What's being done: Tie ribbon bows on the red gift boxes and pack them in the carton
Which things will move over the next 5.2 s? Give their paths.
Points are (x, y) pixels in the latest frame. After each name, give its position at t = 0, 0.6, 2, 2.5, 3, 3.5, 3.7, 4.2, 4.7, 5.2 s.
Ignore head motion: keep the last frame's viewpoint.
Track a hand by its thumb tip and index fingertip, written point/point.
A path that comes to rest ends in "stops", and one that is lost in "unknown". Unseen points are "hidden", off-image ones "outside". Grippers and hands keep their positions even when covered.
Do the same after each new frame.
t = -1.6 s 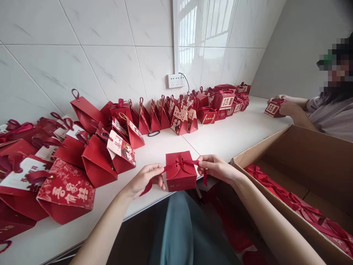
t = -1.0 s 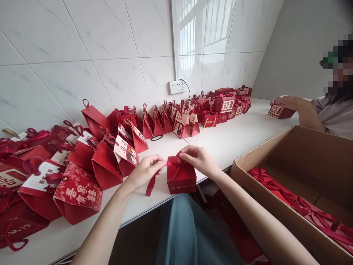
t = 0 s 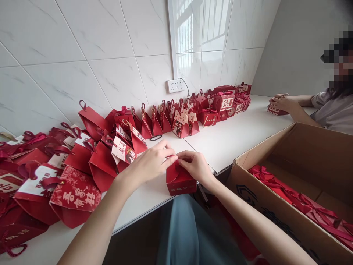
left hand: (176, 156)/(174, 162) (175, 158)/(175, 161) (175, 158)/(178, 166) (174, 158)/(177, 164) (172, 159)/(171, 167) (169, 167)/(169, 171) (169, 167)/(169, 172) (168, 164)/(167, 174) (167, 165)/(164, 177) (166, 168)/(163, 179)
right hand: (177, 160)/(173, 160) (176, 160)/(180, 161) (182, 164)/(181, 164) (183, 162)/(179, 166) (189, 162)/(183, 167) (195, 165)/(192, 172) (194, 166)/(193, 169) (183, 164)/(189, 170) (187, 161)/(193, 168) (191, 163)/(194, 168)

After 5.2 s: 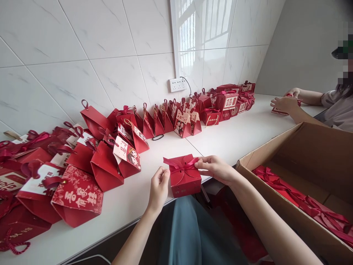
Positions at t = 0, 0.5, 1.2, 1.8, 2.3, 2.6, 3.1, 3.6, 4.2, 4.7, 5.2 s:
red gift box with ribbon: (184, 176) (184, 176) (175, 172) (172, 173) (170, 175) (167, 182) (166, 184) (167, 186) (169, 186) (168, 188) (170, 186)
left hand: (168, 168)/(165, 180) (166, 169)/(166, 178) (156, 165)/(156, 161) (156, 168)/(153, 168) (172, 184)/(171, 173) (172, 194)/(172, 185) (174, 205)/(167, 200) (161, 173)/(161, 174) (166, 177)/(166, 180) stops
right hand: (194, 163)/(197, 169) (198, 162)/(200, 168) (199, 160)/(196, 162) (180, 183)/(186, 154) (178, 187)/(175, 162) (177, 198)/(172, 175) (168, 197)/(167, 194) (167, 194)/(164, 196) (170, 198)/(166, 201) (171, 216)/(169, 216) (182, 183)/(193, 199)

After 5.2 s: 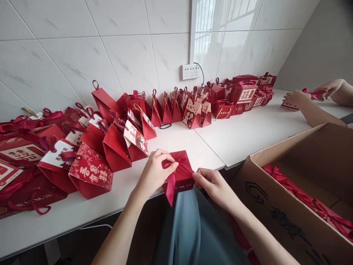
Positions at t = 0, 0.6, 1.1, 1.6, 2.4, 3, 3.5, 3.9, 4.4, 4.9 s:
left hand: (176, 163)/(174, 165) (176, 164)/(175, 167) (176, 163)/(175, 165) (170, 162)/(164, 171) (167, 161)/(164, 172) (166, 160)/(165, 169) (165, 160)/(164, 171) (166, 159)/(165, 172) (168, 159)/(163, 171) (165, 157)/(159, 169)
right hand: (191, 171)/(201, 187) (186, 195)/(198, 215) (188, 162)/(187, 158) (183, 159)/(186, 168) (188, 156)/(191, 165) (186, 155)/(187, 160) (187, 155)/(189, 167) (190, 152)/(192, 158) (177, 185)/(169, 186) (193, 196)/(183, 195)

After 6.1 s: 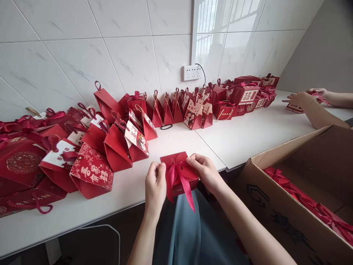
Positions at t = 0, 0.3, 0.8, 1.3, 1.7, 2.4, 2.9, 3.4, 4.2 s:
red gift box with ribbon: (179, 174) (179, 173) (179, 172) (181, 175) (188, 172) (190, 176) (191, 177) (197, 173) (214, 173)
left hand: (164, 162)/(162, 175) (165, 162)/(161, 175) (177, 185)/(162, 155) (181, 195)/(163, 153) (154, 178)/(165, 166) (193, 192)/(198, 196) (200, 190)/(207, 196) (202, 185)/(209, 192) (229, 195)/(236, 199)
right hand: (186, 157)/(192, 166) (187, 156)/(190, 160) (187, 191)/(187, 148) (187, 197)/(195, 147) (191, 193)/(208, 146) (193, 200)/(215, 150) (194, 201)/(218, 151) (198, 197)/(222, 150) (214, 196)/(249, 151)

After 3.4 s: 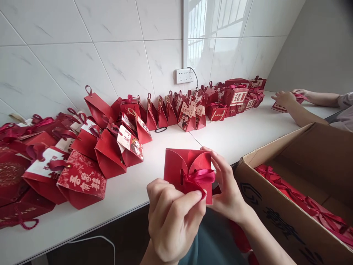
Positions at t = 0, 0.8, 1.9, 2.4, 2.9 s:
red gift box with ribbon: (188, 176) (205, 175) stops
left hand: (193, 188)/(199, 194) (219, 196)/(225, 200) (215, 197)/(221, 196) stops
right hand: (191, 199)/(212, 152) (206, 198)/(237, 152) (206, 196)/(233, 153) stops

